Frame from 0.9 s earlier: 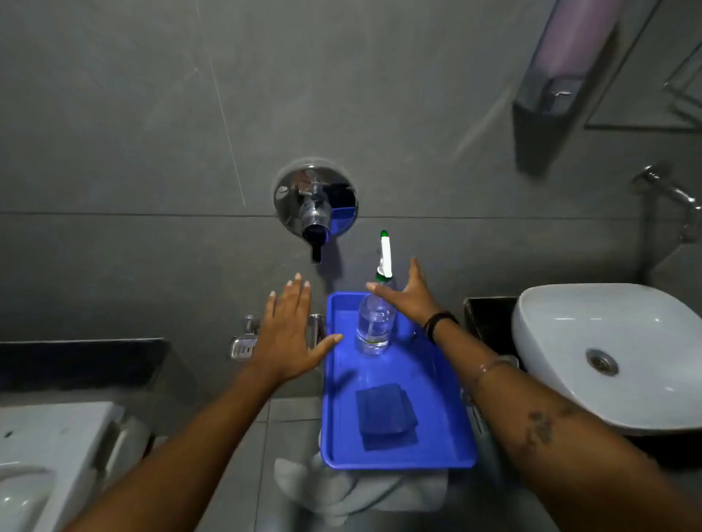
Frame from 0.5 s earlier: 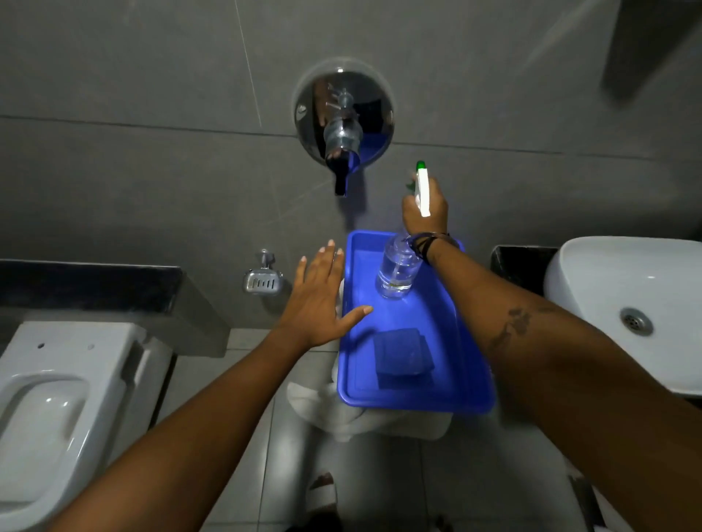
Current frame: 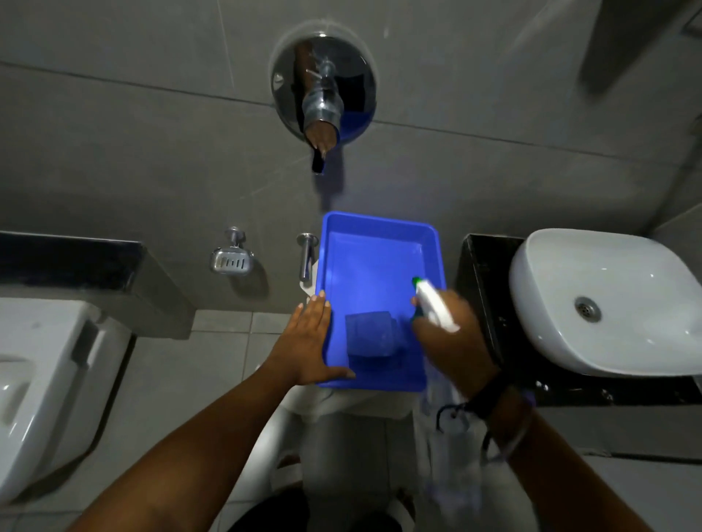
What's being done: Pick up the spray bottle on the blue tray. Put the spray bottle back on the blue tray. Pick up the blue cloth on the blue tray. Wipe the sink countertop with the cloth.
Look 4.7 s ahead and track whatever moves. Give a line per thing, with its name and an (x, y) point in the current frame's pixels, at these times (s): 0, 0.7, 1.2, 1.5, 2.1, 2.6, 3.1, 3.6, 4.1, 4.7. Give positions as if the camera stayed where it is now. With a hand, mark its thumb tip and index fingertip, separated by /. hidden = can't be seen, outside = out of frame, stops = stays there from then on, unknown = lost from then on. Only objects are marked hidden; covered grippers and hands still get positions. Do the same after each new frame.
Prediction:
clear spray bottle with white and green trigger: (446, 411) (433, 462) (436, 418) (426, 250) (391, 225) stops
folded blue cloth: (373, 336) (373, 336) (373, 336) (373, 336) (373, 336) (372, 331) (391, 331) (482, 357) (543, 354) (544, 383)
left hand: (355, 373)/(326, 302) (359, 381)/(325, 309) (358, 381)/(324, 308) (356, 381)/(324, 308) (364, 365)/(343, 303) (362, 336)/(349, 335) (381, 327)/(377, 333) (486, 353)/(485, 352) (544, 375)/(532, 361) (570, 456)/(554, 387)
right hand: (419, 328)/(415, 320) (386, 357)/(396, 364) (411, 318)/(406, 313) (431, 178)/(428, 164) (385, 198)/(398, 186) (373, 340)/(392, 338) (395, 330)/(403, 330) (493, 351)/(490, 352) (648, 323)/(643, 327) (627, 328)/(627, 340)

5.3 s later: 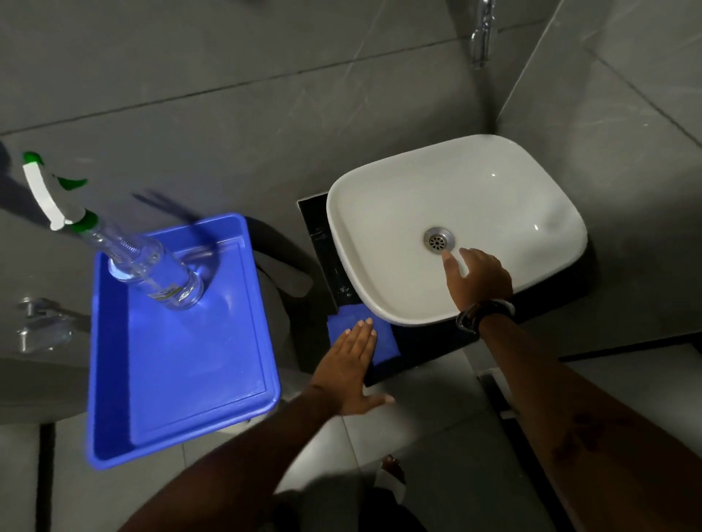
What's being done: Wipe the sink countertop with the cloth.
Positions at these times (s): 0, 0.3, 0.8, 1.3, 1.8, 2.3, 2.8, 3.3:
folded blue cloth: (361, 335) (337, 302) (309, 211) (369, 345) (371, 359) (455, 343) (554, 296) (384, 369)
left hand: (394, 396)/(372, 329) (352, 355)/(347, 297) (338, 269)/(327, 211) (403, 412)/(382, 337) (399, 313)/(373, 256) (416, 292)/(380, 236) (413, 288)/(383, 236) (416, 305)/(382, 251)
right hand: (448, 261)/(461, 266) (448, 255)/(463, 256) (444, 254)/(461, 252) (449, 255)/(458, 264) (358, 379)/(376, 340) (436, 367)/(457, 329) (512, 303)/(549, 290) (352, 425)/(379, 365)

